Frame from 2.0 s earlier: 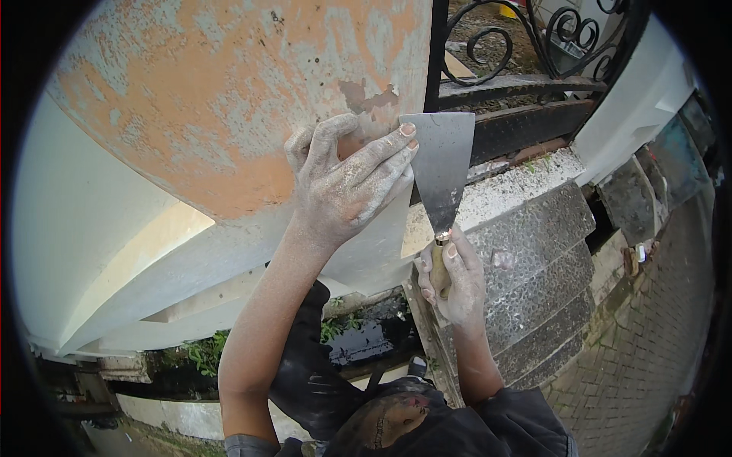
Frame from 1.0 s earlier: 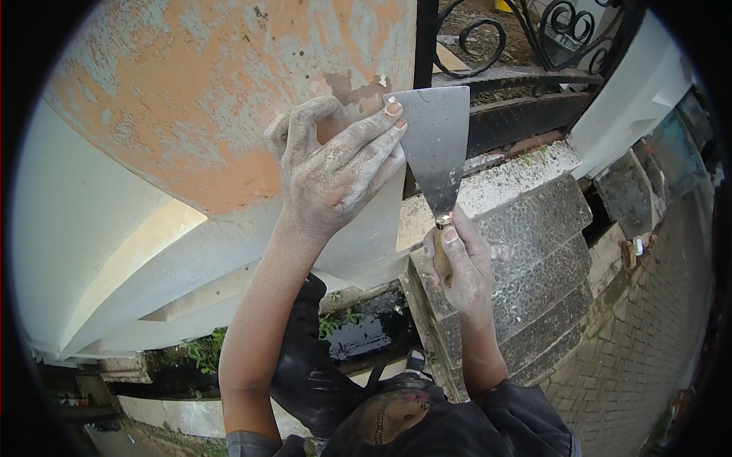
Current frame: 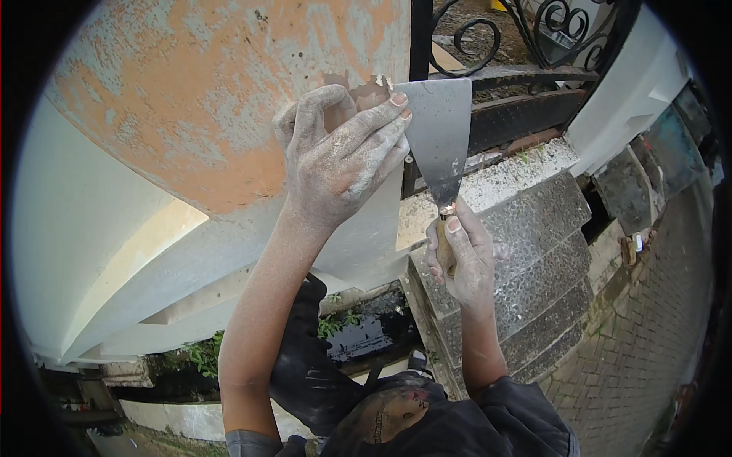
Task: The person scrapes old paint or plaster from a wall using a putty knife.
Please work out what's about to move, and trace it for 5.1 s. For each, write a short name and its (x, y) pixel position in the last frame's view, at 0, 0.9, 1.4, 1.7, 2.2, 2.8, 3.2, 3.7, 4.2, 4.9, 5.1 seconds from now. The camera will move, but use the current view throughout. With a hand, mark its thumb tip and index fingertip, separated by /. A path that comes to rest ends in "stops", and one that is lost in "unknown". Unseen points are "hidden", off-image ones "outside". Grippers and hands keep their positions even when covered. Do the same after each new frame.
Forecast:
left hand: (397, 154)/(401, 128) (399, 149)/(405, 127) (401, 144)/(407, 123) (397, 142)/(407, 122) (401, 145)/(409, 119) (397, 142)/(407, 120) (393, 138)/(401, 117) (397, 138)/(404, 116) (387, 142)/(398, 120) stops
right hand: (448, 217)/(436, 190) (452, 216)/(439, 188) (453, 208)/(436, 183) (455, 208)/(433, 189) (456, 209)/(435, 187) (461, 211)/(443, 185) (456, 206)/(437, 180) (451, 205)/(431, 183) stops

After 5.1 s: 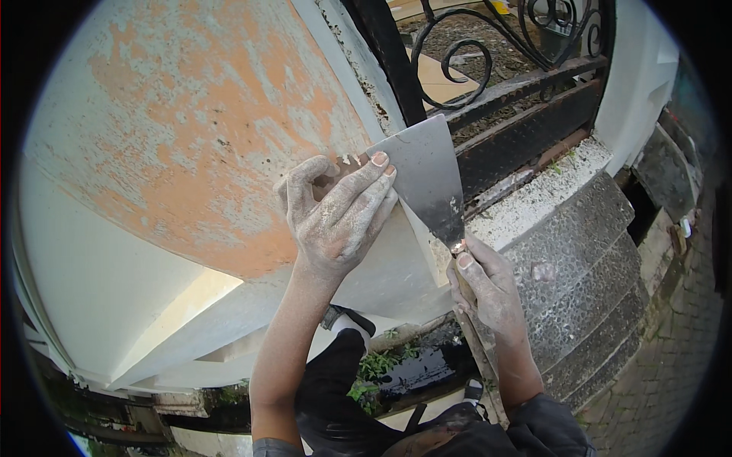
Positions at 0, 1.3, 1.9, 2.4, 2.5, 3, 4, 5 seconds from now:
metal putty knife with wooden handle: (433, 199) (435, 215) (435, 206) (440, 205) (436, 204) (435, 190) (440, 187) (441, 206)
right hand: (458, 253)/(445, 226) (453, 269)/(446, 239) (455, 260)/(443, 232) (458, 263)/(447, 234) (459, 262)/(444, 238) (458, 254)/(446, 223) (463, 248)/(449, 218) (461, 258)/(452, 224)

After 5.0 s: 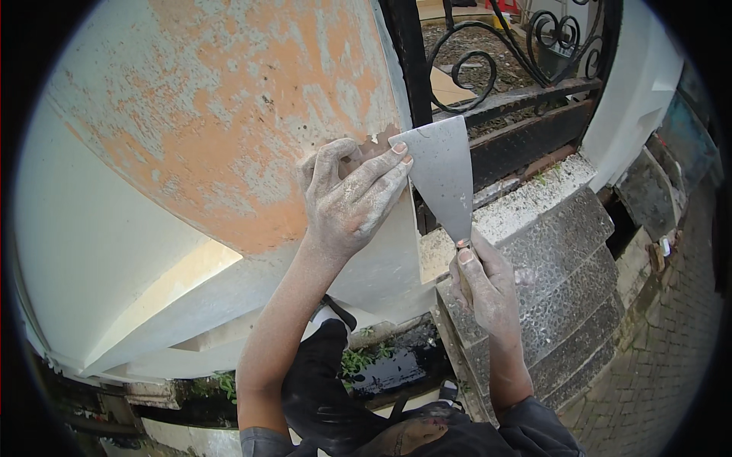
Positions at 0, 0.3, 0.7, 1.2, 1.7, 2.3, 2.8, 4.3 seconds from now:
metal putty knife with wooden handle: (446, 195) (443, 192) (437, 191) (430, 187) (429, 187) (427, 189) (422, 191) (425, 205)
left hand: (395, 177)/(404, 157) (396, 180)/(402, 159) (392, 182)/(396, 162) (382, 177)/(389, 160) (380, 176)/(386, 159) (376, 184)/(382, 163) (372, 183)/(376, 162) (376, 199)/(382, 178)
right hand: (462, 245)/(452, 214) (457, 246)/(450, 215) (453, 251)/(446, 220) (447, 251)/(441, 218) (442, 246)/(435, 215) (442, 253)/(434, 225) (433, 257)/(429, 228) (439, 260)/(432, 235)

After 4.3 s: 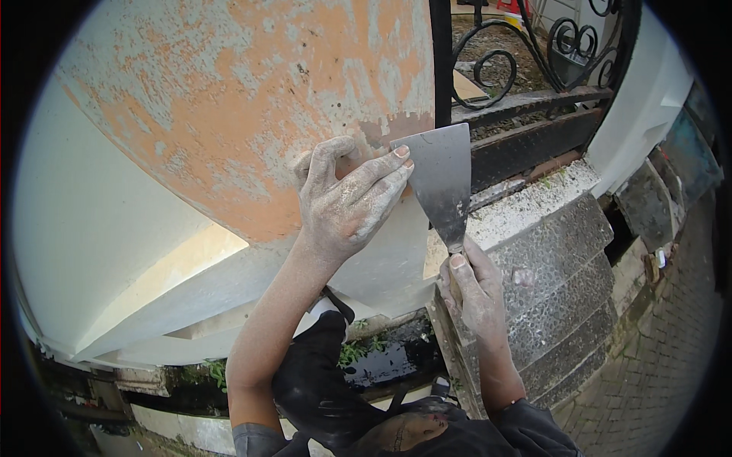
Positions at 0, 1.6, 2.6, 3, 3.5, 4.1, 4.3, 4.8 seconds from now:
metal putty knife with wooden handle: (444, 201) (440, 185) (444, 185) (443, 199) (442, 194) (442, 195) (440, 193) (436, 184)
left hand: (395, 191)/(404, 170) (394, 176)/(401, 157) (393, 180)/(400, 164) (395, 175)/(402, 158) (394, 167)/(398, 155) (388, 173)/(392, 156) stops

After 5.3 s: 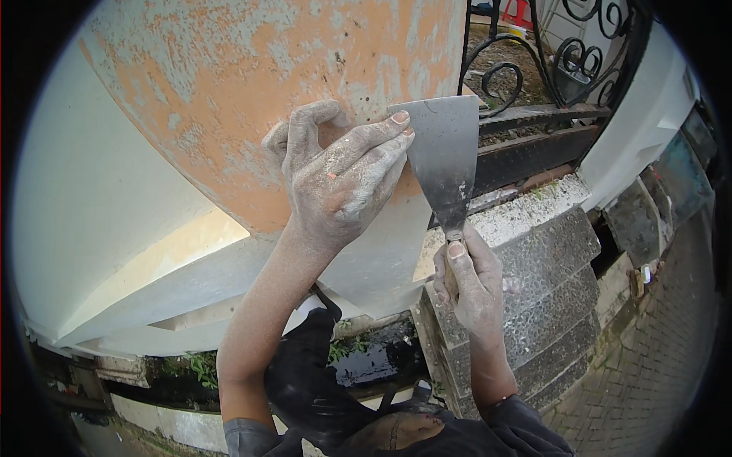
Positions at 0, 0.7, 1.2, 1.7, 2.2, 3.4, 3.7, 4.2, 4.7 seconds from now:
metal putty knife with wooden handle: (445, 182) (444, 204) (445, 200) (449, 195) (446, 184) (481, 310) (489, 287) (493, 312) (463, 264)
left hand: (396, 162)/(404, 146) (405, 191)/(402, 162) (408, 196)/(404, 159) (409, 193)/(405, 155) (405, 185)/(403, 146) (406, 261)/(425, 239) (346, 141)/(344, 88) (347, 119)/(339, 53) (395, 195)/(411, 155)
right hand: (448, 247)/(443, 215) (453, 254)/(440, 226) (451, 253)/(439, 224) (453, 252)/(444, 220) (451, 248)/(442, 215) (476, 335)/(471, 324) (490, 311)/(484, 303) (491, 336)/(485, 325) (469, 308)/(463, 279)

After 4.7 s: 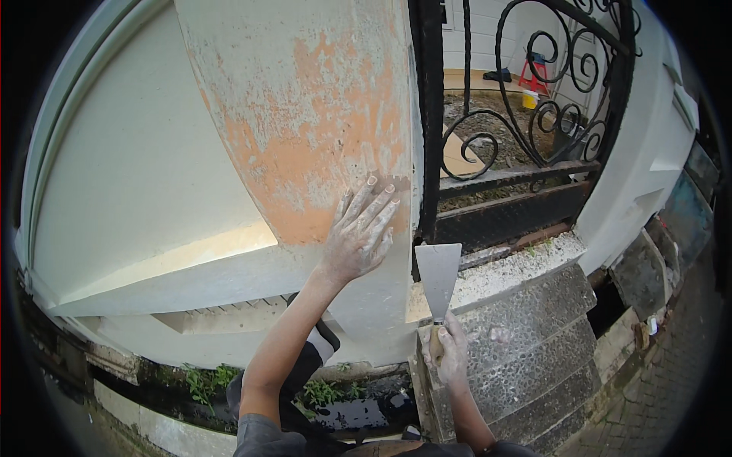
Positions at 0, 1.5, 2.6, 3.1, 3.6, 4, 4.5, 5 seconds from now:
metal putty knife with wooden handle: (438, 294) (428, 238) (433, 230) (434, 231) (432, 230) (430, 237) (423, 235) (422, 233)
left hand: (384, 232)/(394, 202) (406, 239)/(414, 225) (410, 234)/(416, 219) (411, 234)/(417, 219) (408, 234)/(417, 218) (405, 236)/(412, 220) (402, 235)/(409, 220) (400, 235)/(407, 218)
right hand: (440, 329)/(438, 307) (434, 275)/(438, 248) (439, 274)/(445, 245) (437, 276)/(446, 249) (435, 273)/(445, 245) (432, 279)/(442, 248) (427, 279)/(435, 251) (425, 279)/(434, 251)

